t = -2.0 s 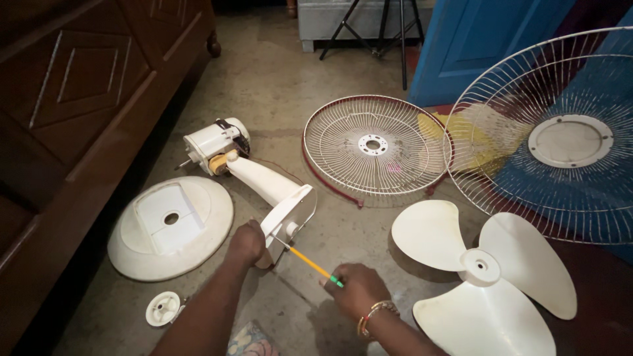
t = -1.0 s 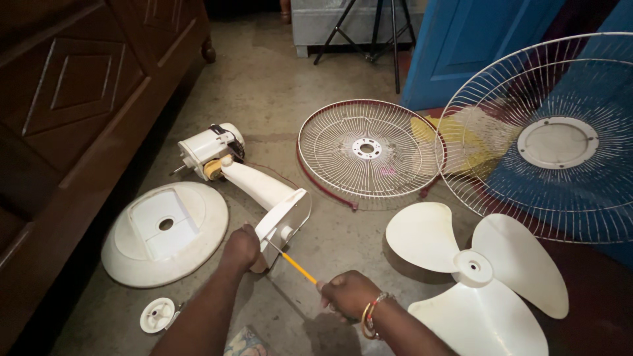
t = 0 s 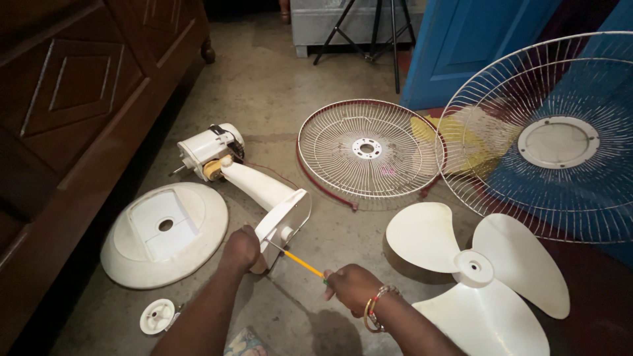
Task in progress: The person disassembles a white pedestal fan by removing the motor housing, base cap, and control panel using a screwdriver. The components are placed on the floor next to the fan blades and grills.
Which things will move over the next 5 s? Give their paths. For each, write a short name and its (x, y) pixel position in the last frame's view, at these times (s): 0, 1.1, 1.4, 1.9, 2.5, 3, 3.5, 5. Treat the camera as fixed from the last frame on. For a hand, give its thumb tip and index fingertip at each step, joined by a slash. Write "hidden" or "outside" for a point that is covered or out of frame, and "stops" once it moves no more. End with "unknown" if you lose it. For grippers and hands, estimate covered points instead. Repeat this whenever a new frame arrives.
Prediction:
yellow screwdriver with green handle: (315, 271) (319, 265) (316, 267) (319, 264) (319, 264) (319, 264) (318, 268) (342, 264)
left hand: (248, 222)/(252, 239) (248, 222)/(252, 239) (246, 221)/(252, 237) (247, 221)/(253, 237) (246, 222)/(251, 237) (246, 222)/(251, 238) (247, 222)/(252, 238) (270, 248)/(254, 235)
right hand: (323, 274)/(331, 296) (322, 276)/(339, 276) (322, 273)/(335, 285) (328, 270)/(339, 279) (325, 279)/(340, 278) (326, 271)/(340, 276) (327, 278)/(341, 284) (348, 271)/(362, 271)

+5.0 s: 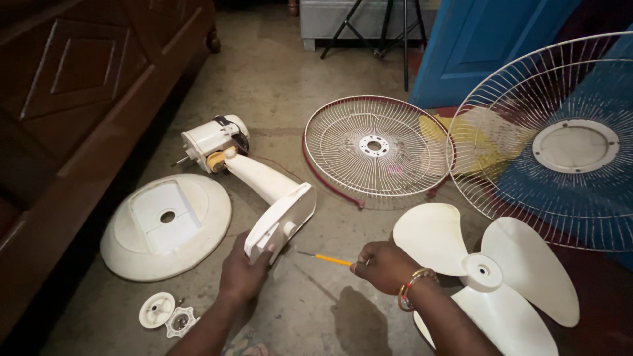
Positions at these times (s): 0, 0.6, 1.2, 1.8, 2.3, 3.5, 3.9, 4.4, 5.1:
white fan body with motor and stand column: (262, 179) (241, 159) (221, 148) (222, 149) (222, 150) (227, 150) stops
yellow screwdriver with green handle: (346, 263) (318, 242) (288, 229) (289, 228) (289, 228) (286, 221) stops
left hand: (274, 245)/(257, 230) (235, 194)/(218, 195) (207, 163)/(194, 163) (209, 166)/(193, 166) (211, 168)/(197, 169) (218, 168)/(201, 168) (220, 171)/(198, 171) stops
right hand: (352, 271)/(366, 271) (327, 249)/(332, 245) (297, 237)/(303, 230) (298, 234)/(303, 229) (295, 234)/(301, 230) (291, 223)/(312, 239) (292, 227)/(308, 226) (291, 226)/(309, 220) (296, 222)/(318, 233)

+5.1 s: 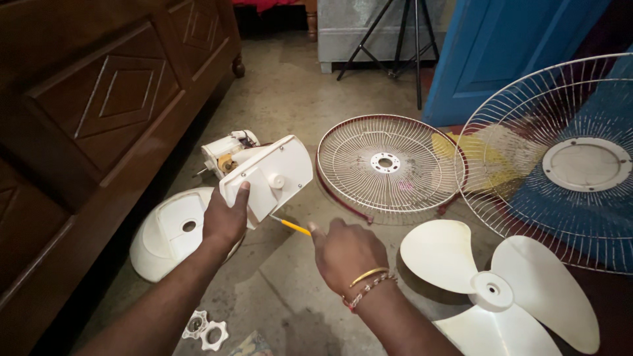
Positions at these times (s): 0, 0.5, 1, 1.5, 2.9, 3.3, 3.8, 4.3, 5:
yellow screwdriver with green handle: (307, 231) (312, 227) (314, 225) (314, 229) (315, 231) (313, 227) (315, 230) stops
right hand: (313, 232)/(335, 244) (313, 234)/(333, 235) (316, 230)/(332, 230) (321, 231)/(337, 241) (319, 240)/(340, 244) (320, 237)/(335, 228) (323, 239)/(340, 236) (327, 245)/(343, 239) (326, 235)/(343, 239)

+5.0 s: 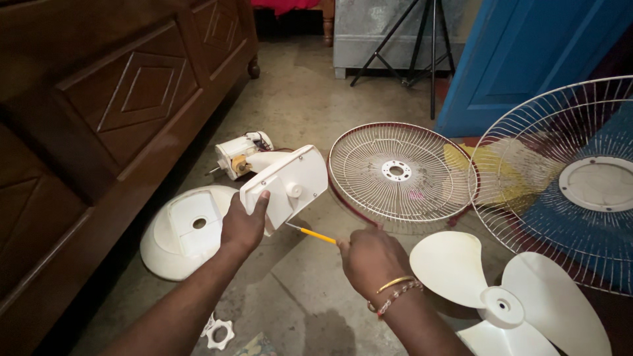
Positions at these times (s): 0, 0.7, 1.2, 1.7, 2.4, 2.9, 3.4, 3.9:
yellow screwdriver with green handle: (331, 240) (334, 240) (350, 252) (348, 286) (350, 288) (350, 288) (350, 288) hidden
left hand: (267, 193)/(247, 195) (266, 193)/(248, 193) (268, 194)/(249, 195) (270, 195)/(249, 194) (273, 200)/(252, 198) (276, 207)/(253, 203) (278, 211)/(256, 204) (273, 214)/(268, 211)
right hand: (338, 244)/(354, 248) (343, 249)/(352, 232) (355, 262)/(372, 254) (354, 295)/(363, 287) (287, 232)/(291, 230) (250, 315)/(255, 306) (229, 314)/(238, 309) (273, 201)/(281, 197)

